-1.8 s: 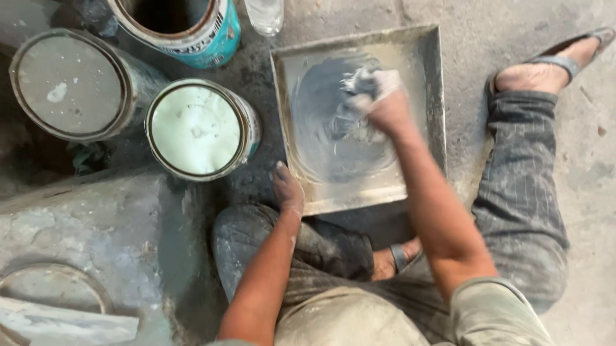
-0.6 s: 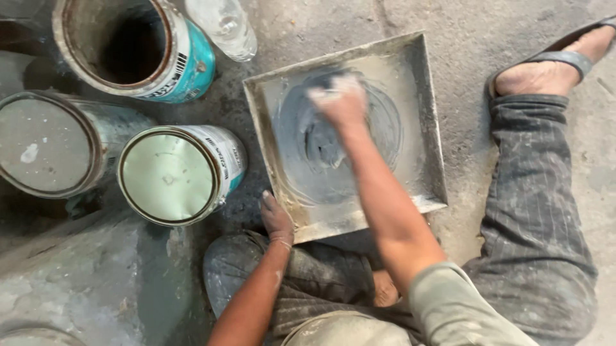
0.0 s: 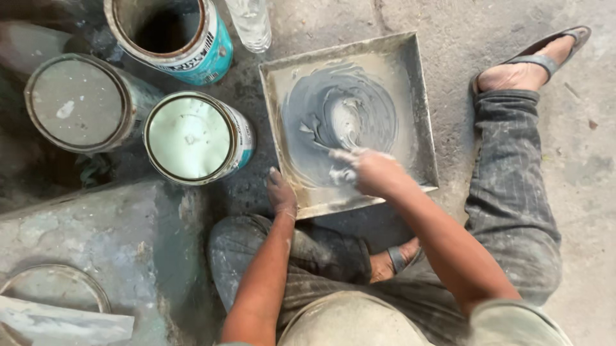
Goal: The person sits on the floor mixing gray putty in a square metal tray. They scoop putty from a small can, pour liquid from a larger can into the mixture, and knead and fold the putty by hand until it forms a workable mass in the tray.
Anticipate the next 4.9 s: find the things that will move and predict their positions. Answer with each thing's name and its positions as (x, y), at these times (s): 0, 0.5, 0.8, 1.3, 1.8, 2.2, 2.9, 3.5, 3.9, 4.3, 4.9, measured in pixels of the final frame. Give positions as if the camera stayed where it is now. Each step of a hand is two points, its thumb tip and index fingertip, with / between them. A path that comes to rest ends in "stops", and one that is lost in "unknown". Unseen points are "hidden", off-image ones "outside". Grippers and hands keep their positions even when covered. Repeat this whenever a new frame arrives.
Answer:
lump of gray putty: (343, 123) (340, 136) (339, 141) (336, 146) (332, 132) (349, 132) (361, 123) (358, 127) stops
right hand: (346, 175)/(333, 157) (321, 92)/(313, 84) (342, 124)/(330, 119) (353, 137)/(349, 128) (322, 99)/(328, 99) (343, 185)/(343, 181) (308, 83)/(337, 69) (293, 92)/(285, 71) (275, 112)/(263, 91) (292, 114)/(284, 93) (308, 185)/(300, 180)

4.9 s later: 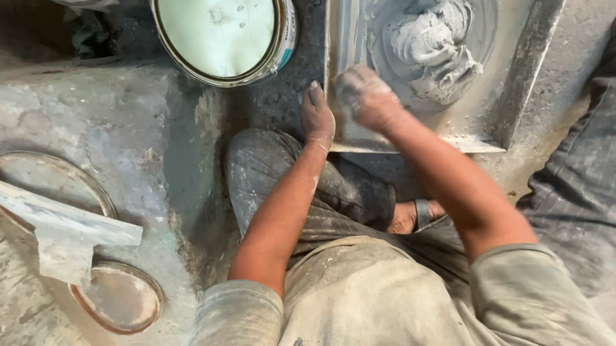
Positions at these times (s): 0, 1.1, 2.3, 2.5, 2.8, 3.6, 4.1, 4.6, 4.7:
lump of gray putty: (435, 48) (435, 48) (435, 48) (435, 48) (437, 36) (433, 45) (422, 35) (413, 38) (415, 45)
right hand: (349, 106)/(340, 99) (359, 72)/(359, 54) (350, 136)/(332, 132) (395, 136)/(379, 128) (374, 83)/(364, 53) (414, 47)/(431, 41) (360, 59)/(363, 26) (434, 116)/(425, 84) (431, 97)/(424, 75)

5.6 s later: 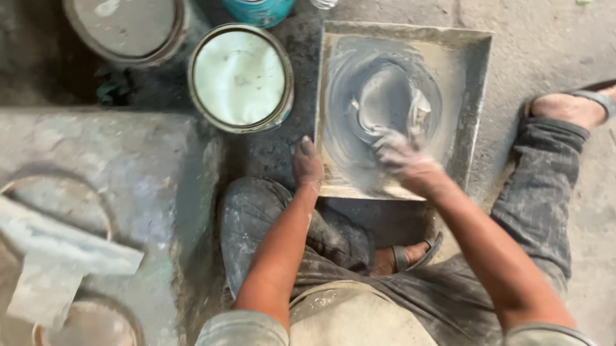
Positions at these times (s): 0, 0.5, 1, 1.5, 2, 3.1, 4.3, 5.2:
lump of gray putty: (387, 104) (396, 108) (408, 119) (402, 115) (391, 114) (388, 128) (366, 131) (372, 126)
left hand: (307, 134)/(309, 138) (301, 144)/(301, 149) (304, 143)/(306, 146) (298, 147)/(299, 152) (300, 136)/(302, 140) stops
right hand: (405, 167)/(378, 164) (348, 100)/(340, 81) (409, 128)/(419, 115) (338, 113)/(344, 91) (360, 173)/(346, 160) (428, 163)/(418, 149) (404, 91)/(404, 81) unknown

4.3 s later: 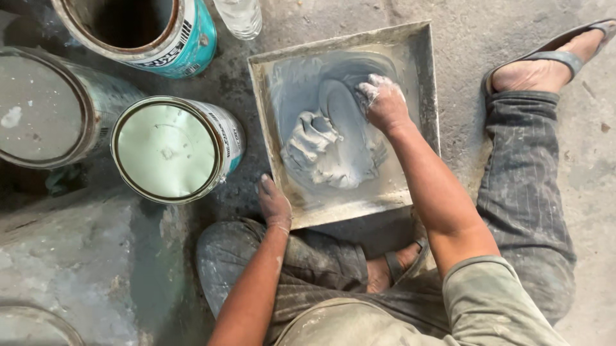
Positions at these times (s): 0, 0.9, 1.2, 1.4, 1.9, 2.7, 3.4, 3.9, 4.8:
lump of gray putty: (332, 139) (333, 137) (333, 137) (326, 146) (345, 133) (354, 125) (358, 126) (353, 149) (344, 139)

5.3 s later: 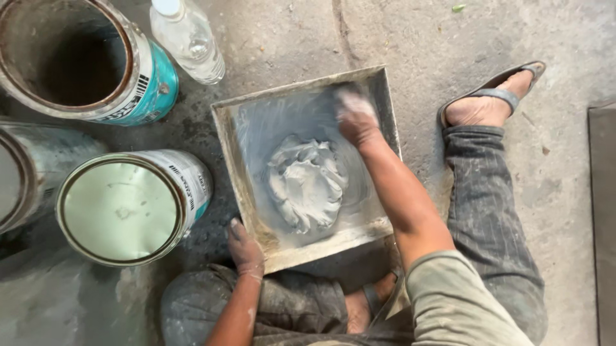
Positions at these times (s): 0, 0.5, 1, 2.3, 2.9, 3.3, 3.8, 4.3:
lump of gray putty: (306, 185) (306, 185) (306, 185) (303, 171) (296, 160) (299, 167) stops
left hand: (233, 214)/(241, 213) (234, 209)/(242, 210) (234, 211)/(242, 207) (235, 207)/(245, 207) (233, 204)/(241, 202) (236, 202)/(242, 200) (238, 206)/(246, 204) (239, 208)/(246, 206)
right hand: (334, 105)/(329, 89) (359, 177)/(367, 159) (352, 162)/(357, 141) (332, 166)/(330, 161) (286, 184)/(290, 154) (323, 219)/(313, 199) (357, 174)/(360, 172) (309, 227)/(319, 222)

